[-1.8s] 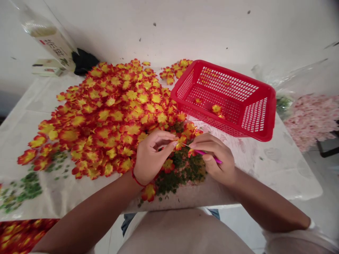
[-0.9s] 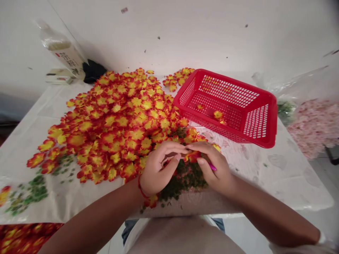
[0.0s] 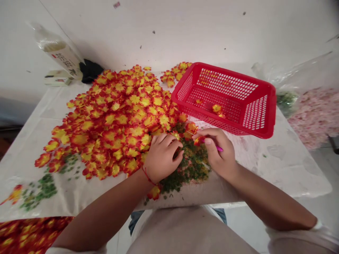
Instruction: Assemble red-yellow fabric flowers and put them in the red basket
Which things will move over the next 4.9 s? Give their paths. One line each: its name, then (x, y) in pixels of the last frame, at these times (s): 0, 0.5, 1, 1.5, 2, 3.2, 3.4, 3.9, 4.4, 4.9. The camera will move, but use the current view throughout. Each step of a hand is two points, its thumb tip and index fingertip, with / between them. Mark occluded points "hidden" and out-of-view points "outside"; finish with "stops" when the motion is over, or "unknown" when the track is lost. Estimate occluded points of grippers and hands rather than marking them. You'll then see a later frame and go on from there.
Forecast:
pink-handled needle tool: (212, 144) (211, 146) (210, 154) (211, 156) (211, 158) (211, 152) (217, 152) (217, 153) stops
red-yellow fabric flower: (198, 140) (198, 142) (200, 155) (200, 157) (200, 159) (196, 152) (200, 151) (201, 152) (204, 152) (204, 155)
left hand: (181, 150)/(181, 148) (180, 143)/(181, 144) (179, 142)/(180, 144) (179, 143)/(180, 144) (178, 144)/(180, 145) (184, 150)/(179, 144) (184, 151)/(179, 145) (185, 148)/(180, 139) (185, 146)/(181, 139) (185, 149)/(180, 144)
right hand: (204, 139)/(197, 133) (204, 141)/(196, 139) (210, 156)/(199, 154) (210, 154)/(200, 155) (209, 153)/(200, 158) (208, 145)/(196, 149) (213, 143)/(203, 147) (215, 145)/(205, 148) (218, 144)/(210, 147) (220, 147)/(211, 151)

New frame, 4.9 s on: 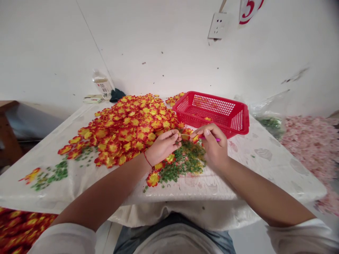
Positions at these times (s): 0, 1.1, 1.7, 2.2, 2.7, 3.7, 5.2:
red-yellow fabric flower: (194, 138) (195, 138) (198, 136) (203, 135) (197, 135) (193, 139) (187, 139)
left hand: (181, 135)/(178, 135) (183, 149)/(183, 147) (182, 142)/(182, 142) (184, 141)/(179, 139) (182, 136)/(178, 135) (183, 138)/(178, 136) (180, 138)/(182, 140)
right hand: (204, 129)/(199, 135) (200, 129)/(194, 135) (205, 123)/(201, 130) (205, 122)/(205, 128) (202, 122)/(203, 130) (200, 129)/(196, 136) (189, 135)/(193, 140)

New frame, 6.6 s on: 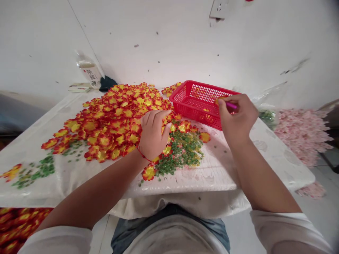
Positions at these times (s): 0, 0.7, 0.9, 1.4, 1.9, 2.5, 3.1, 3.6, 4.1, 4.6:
pink-handled needle tool: (229, 105) (224, 119) (219, 121) (215, 125) (204, 131) (206, 128) (201, 132) (205, 127) stops
left hand: (170, 123)/(172, 112) (175, 133)/(177, 133) (176, 140)/(176, 137) (178, 135)/(179, 131) (179, 133)/(179, 128) (178, 133)/(177, 127) (180, 134)/(180, 130) (168, 131)/(171, 122) (168, 131)/(170, 124) (166, 124)/(171, 120)
right hand: (222, 101)/(223, 102) (215, 108)/(215, 105) (210, 111)/(211, 109) (203, 115)/(204, 116) (194, 126)/(197, 127) (193, 123)/(197, 125) (187, 130)/(188, 130) (191, 120)/(193, 125) stops

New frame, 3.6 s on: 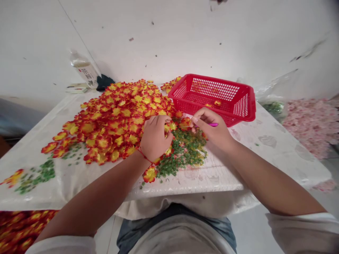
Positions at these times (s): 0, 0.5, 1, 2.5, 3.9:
pink-handled needle tool: (207, 125) (207, 124) (207, 126) (201, 126) (200, 129)
red-yellow fabric flower: hidden (169, 126) (166, 125) (187, 126) (188, 131)
left hand: (168, 130)/(171, 121) (167, 130)/(170, 123) (165, 123)/(170, 119) (167, 127)/(171, 125) (176, 128)/(171, 125)
right hand: (191, 118)/(194, 123) (191, 118)/(194, 123) (191, 121)/(196, 124) (200, 114)/(192, 118) (193, 121)/(189, 124)

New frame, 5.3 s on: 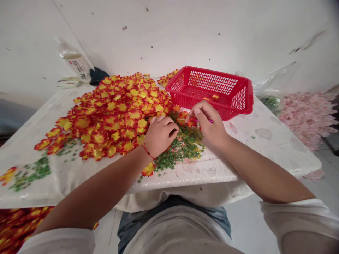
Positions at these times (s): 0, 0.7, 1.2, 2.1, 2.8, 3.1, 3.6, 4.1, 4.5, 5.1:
pink-handled needle tool: (202, 121) (200, 123) (201, 123) (204, 121) (204, 120) (204, 120) (202, 122) (200, 124) (197, 122) (195, 120)
red-yellow fabric flower: (191, 121) (192, 124) (193, 125) (197, 124) (198, 122) (198, 122) (194, 125) (187, 125) (183, 121) (183, 121)
left hand: (177, 129)/(177, 132) (174, 127)/(177, 121) (177, 127)/(177, 123) (182, 127)/(182, 122) (181, 125)/(181, 121) (181, 124)/(181, 121) (181, 125)/(182, 125) (179, 127)/(180, 128) (175, 123)/(177, 125) (174, 124)/(177, 127)
right hand: (194, 107)/(192, 117) (193, 109)/(192, 119) (192, 111)/(191, 120) (200, 106)/(198, 116) (203, 105)/(199, 115) (203, 105)/(200, 115) (199, 107)/(195, 118) (187, 118)/(188, 120) (187, 114)/(191, 119) (186, 121)/(191, 122)

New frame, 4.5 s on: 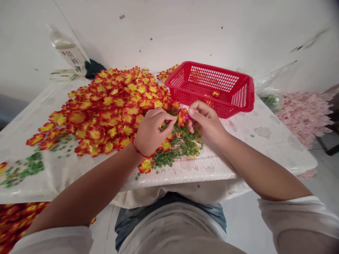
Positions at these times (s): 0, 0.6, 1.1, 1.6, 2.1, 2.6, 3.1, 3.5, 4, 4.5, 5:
pink-handled needle tool: (197, 119) (195, 117) (194, 117) (249, 79) (241, 91) (213, 121) (208, 122) (208, 122) (198, 124) (205, 116) (207, 115)
red-yellow fabric flower: (183, 117) (182, 117) (183, 117) (238, 73) hidden hidden hidden hidden hidden hidden hidden
left hand: (174, 119)/(176, 122) (173, 120)/(176, 124) (175, 120)/(177, 123) (167, 117)/(171, 115) (170, 127)/(170, 126) (178, 118)/(178, 114) (181, 118)/(177, 116) (180, 119)/(179, 116) (186, 125)/(181, 125) (170, 132)/(173, 124) (170, 131)/(173, 125)
right hand: (187, 110)/(190, 116) (186, 117)/(191, 119) (184, 119)/(190, 121) (239, 75)/(238, 75) (231, 78)/(227, 79) (196, 116)/(199, 114) (190, 122)/(195, 121) (189, 123)/(195, 120) (181, 133)/(185, 125) (186, 119)/(192, 118) (188, 114)/(193, 116)

